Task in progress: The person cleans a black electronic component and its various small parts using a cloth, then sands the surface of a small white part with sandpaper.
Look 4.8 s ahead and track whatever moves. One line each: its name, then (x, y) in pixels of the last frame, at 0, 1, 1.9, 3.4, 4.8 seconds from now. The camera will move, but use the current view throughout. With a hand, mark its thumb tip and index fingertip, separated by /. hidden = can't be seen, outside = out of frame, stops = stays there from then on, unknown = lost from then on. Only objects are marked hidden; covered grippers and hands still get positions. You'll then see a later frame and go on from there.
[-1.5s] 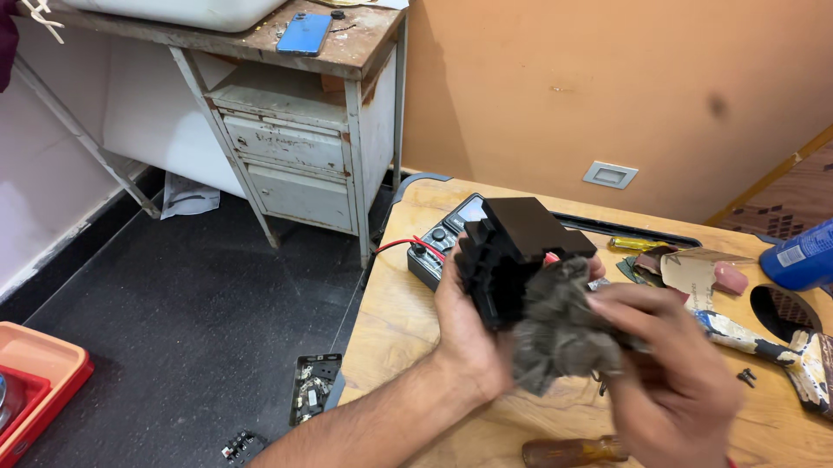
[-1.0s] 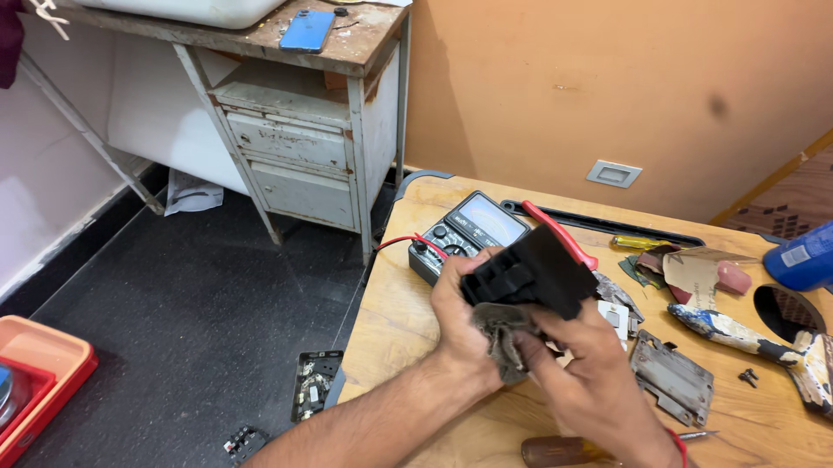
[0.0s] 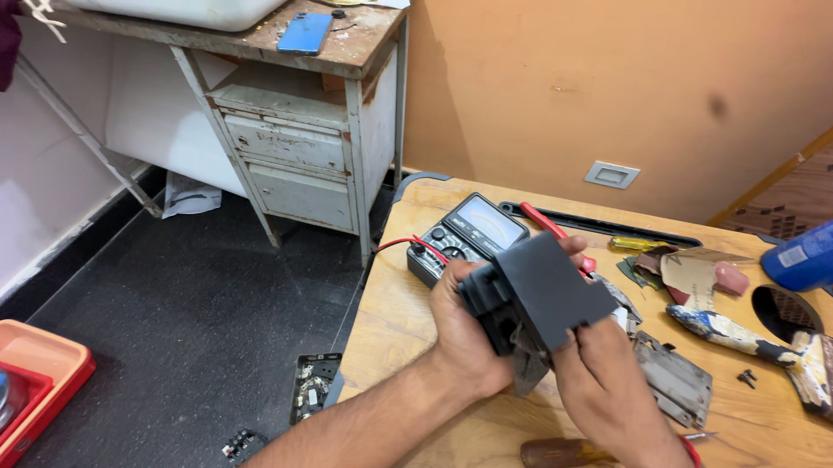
black plastic contactor housing: (536, 291) (547, 282) (559, 300) (559, 310) (563, 323)
dirty grey cloth: (528, 360) (569, 351) (590, 271) (598, 289) (595, 306)
left hand: (468, 257)/(572, 238) (534, 230)/(558, 236) (545, 254)/(554, 244) (570, 270)/(555, 260) (575, 271)/(571, 276)
right hand: (562, 324)/(546, 286) (579, 305)/(566, 284) (570, 307)/(593, 248) (565, 313)/(589, 268) (580, 302)/(587, 283)

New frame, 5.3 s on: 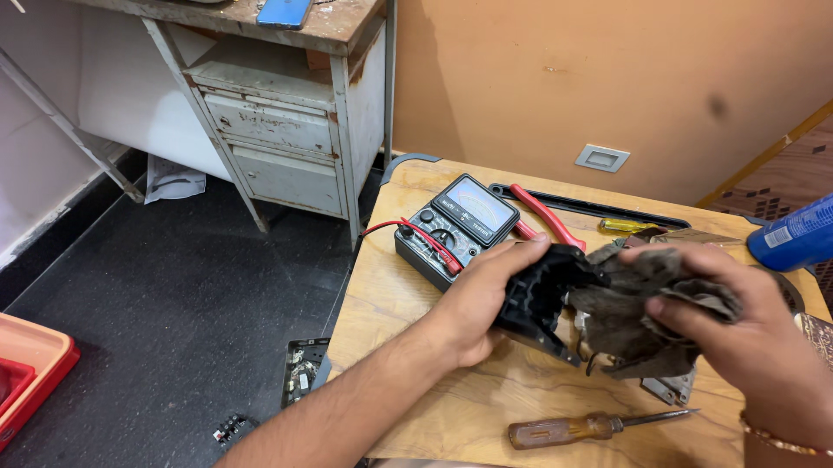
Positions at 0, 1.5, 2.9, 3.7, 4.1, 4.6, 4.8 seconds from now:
black plastic contactor housing: (544, 299) (535, 301) (527, 274) (539, 288) (535, 273) stops
dirty grey cloth: (644, 312) (659, 317) (549, 275) (575, 271) (565, 248) (563, 257) (572, 258)
left hand: (539, 242)/(558, 258) (501, 222)/(570, 238) (495, 232)/(514, 212) (489, 234)/(545, 220) (511, 253)/(522, 215) (507, 249)/(520, 217) (506, 247)/(525, 225)
right hand: (645, 305)/(636, 264) (627, 317)/(661, 314) (576, 313)/(550, 302) (562, 354)/(554, 313) (542, 353)/(520, 302) (500, 355)/(516, 290) (513, 339)/(523, 289)

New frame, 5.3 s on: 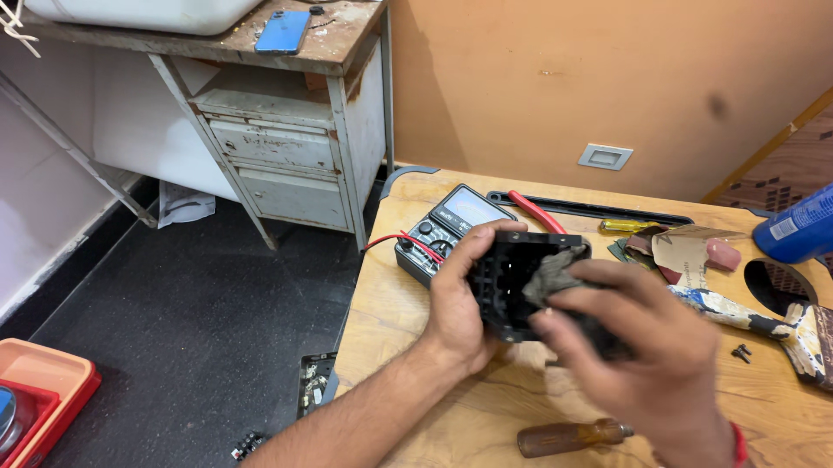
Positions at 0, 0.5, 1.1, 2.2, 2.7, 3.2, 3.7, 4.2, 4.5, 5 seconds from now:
black plastic contactor housing: (527, 283) (531, 285) (533, 280) (516, 282) (522, 268) (529, 267) (526, 274) (537, 269) (549, 269) (553, 309)
dirty grey cloth: (560, 286) (599, 334) (541, 341) (630, 315) (502, 323) (505, 326) (540, 345) (646, 289) (693, 241) (578, 282)
left hand: (479, 231)/(518, 226) (488, 248)/(530, 224) (509, 263)/(524, 230) (476, 228)/(530, 216) (504, 244)/(524, 223) (517, 252)/(523, 217) (497, 246)/(518, 214) (487, 218)/(557, 235) (501, 222)/(572, 239) (537, 246)/(548, 258)
right hand: (556, 316)/(567, 296) (600, 360)/(618, 302) (533, 361)/(541, 323) (632, 324)/(693, 315) (523, 350)/(521, 331) (525, 344)/(531, 335) (536, 346)/(600, 336) (679, 261)/(694, 237) (744, 211)/(718, 183) (577, 263)/(563, 228)

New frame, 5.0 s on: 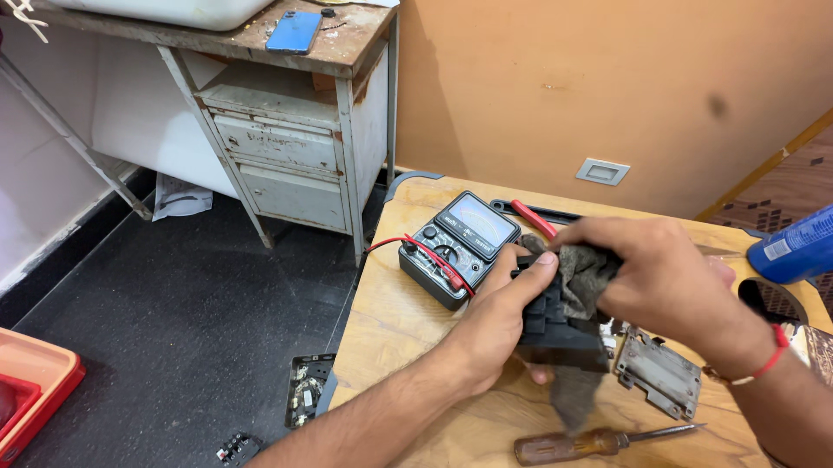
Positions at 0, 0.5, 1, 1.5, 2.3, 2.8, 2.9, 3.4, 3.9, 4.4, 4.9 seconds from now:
black plastic contactor housing: (557, 319) (547, 324) (543, 305) (534, 320) (492, 339) (495, 362) (502, 358) (516, 316) (495, 317) (500, 325) (498, 345)
dirty grey cloth: (582, 292) (579, 313) (640, 301) (596, 324) (549, 367) (548, 384) (562, 381) (720, 367) (742, 172) (540, 107) (426, 190)
left hand: (543, 256)/(553, 267) (543, 260)/(552, 269) (522, 244)/(565, 279) (535, 257)/(556, 272) (483, 290)/(523, 285) (499, 325)/(524, 310) (514, 316)/(538, 303) (559, 311)/(535, 261) (527, 357)/(520, 282) (535, 369)/(496, 284) (413, 195)/(393, 165)
right hand: (582, 274)/(569, 239) (606, 304)/(560, 256) (654, 253)/(629, 239) (596, 302)/(593, 275) (562, 406)/(528, 342) (555, 465)/(523, 400) (571, 451)/(545, 396) (763, 294)/(777, 270) (825, 152)/(831, 127) (578, 97)/(569, 75) (473, 176)/(450, 178)

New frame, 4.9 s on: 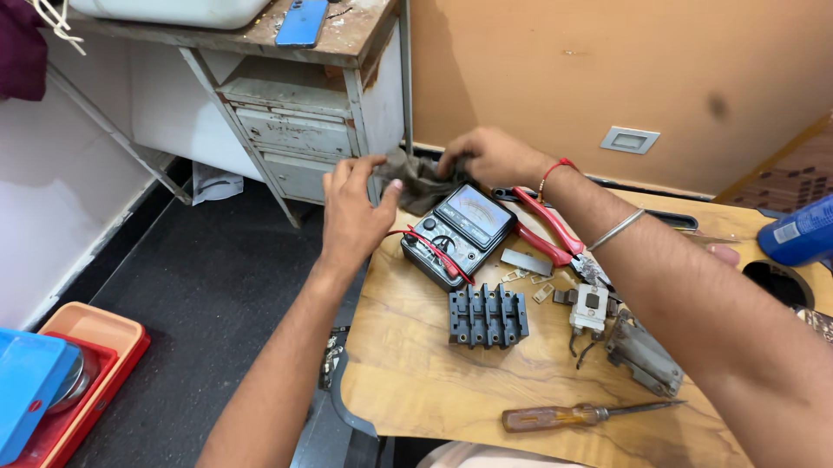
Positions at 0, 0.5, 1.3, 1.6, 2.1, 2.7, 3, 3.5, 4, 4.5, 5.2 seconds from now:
black plastic contactor housing: (487, 317) (487, 317) (487, 317) (487, 317) (487, 317) (487, 317) (487, 317) (487, 317) (487, 317) (474, 308) (467, 306)
dirty grey cloth: (416, 179) (403, 183) (385, 209) (438, 145) (384, 169) (430, 197) (490, 195) (535, 213) (534, 209) (560, 210) (560, 210)
black analog multimeter with red lead: (457, 235) (461, 234) (307, 212) (317, 218) (325, 224) (351, 224) (369, 221) (427, 211) (438, 211) stops
red-handled pliers: (560, 242) (560, 242) (560, 242) (560, 242) (560, 242) (542, 247) (557, 256) stops
left hand: (400, 187)/(380, 158) (489, 278)/(426, 207) (340, 247)/(272, 202) (346, 249)/(281, 202) (353, 258)/(289, 208) (380, 253)/(312, 208) (395, 251)/(330, 203) (465, 228)/(397, 185) (490, 311)/(453, 225) (474, 347)/(461, 270) (469, 352)/(455, 267)
right hand: (463, 164)/(440, 166) (418, 206)/(428, 175) (394, 275)/(382, 261) (417, 187)/(415, 171) (391, 219)/(375, 202) (420, 244)/(418, 224) (500, 162)/(490, 168) (514, 216)/(522, 212) (548, 217)/(543, 203) (582, 296)/(578, 284) (524, 299)/(520, 278)

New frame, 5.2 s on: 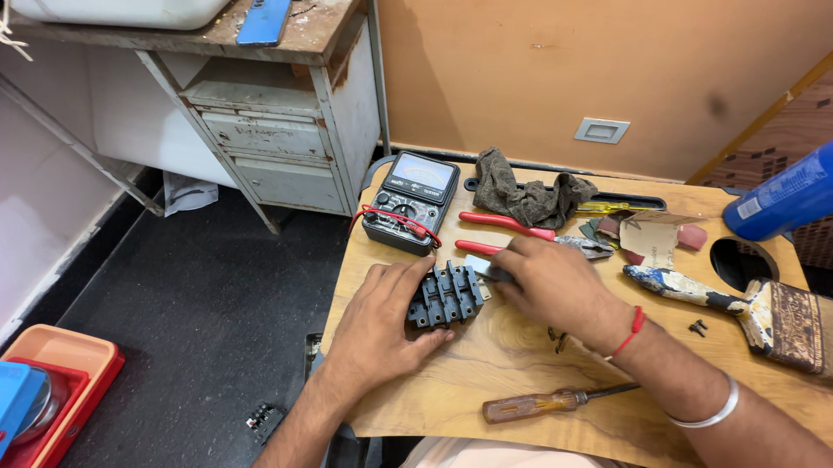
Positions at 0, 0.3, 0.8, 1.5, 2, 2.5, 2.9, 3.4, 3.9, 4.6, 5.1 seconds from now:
black plastic contactor housing: (445, 296) (442, 299) (445, 287) (399, 289) (389, 284) (374, 288) stops
small white coil with wires: (559, 297) (559, 297) (559, 297) (559, 297) (559, 297) (559, 297) (559, 297) (565, 292) (565, 291) (648, 285) (480, 315)
left hand: (447, 341)/(429, 257) (447, 341)/(421, 255) (462, 332)/(417, 261) (383, 274)/(381, 283) (409, 326)/(358, 257) (520, 312)/(529, 287) (530, 299)/(531, 277) (522, 297)/(533, 280) (518, 297)/(530, 278) (534, 293)/(537, 261) (483, 327)/(467, 317)
right hand: (501, 286)/(497, 266) (487, 276)/(478, 259) (565, 301)/(565, 287) (590, 337)/(590, 325) (617, 315)/(617, 301) (591, 319)/(591, 261) (574, 328)/(560, 245) (563, 321)/(554, 247) (566, 316)/(557, 254) (662, 307)/(643, 254) (524, 332)/(531, 284)

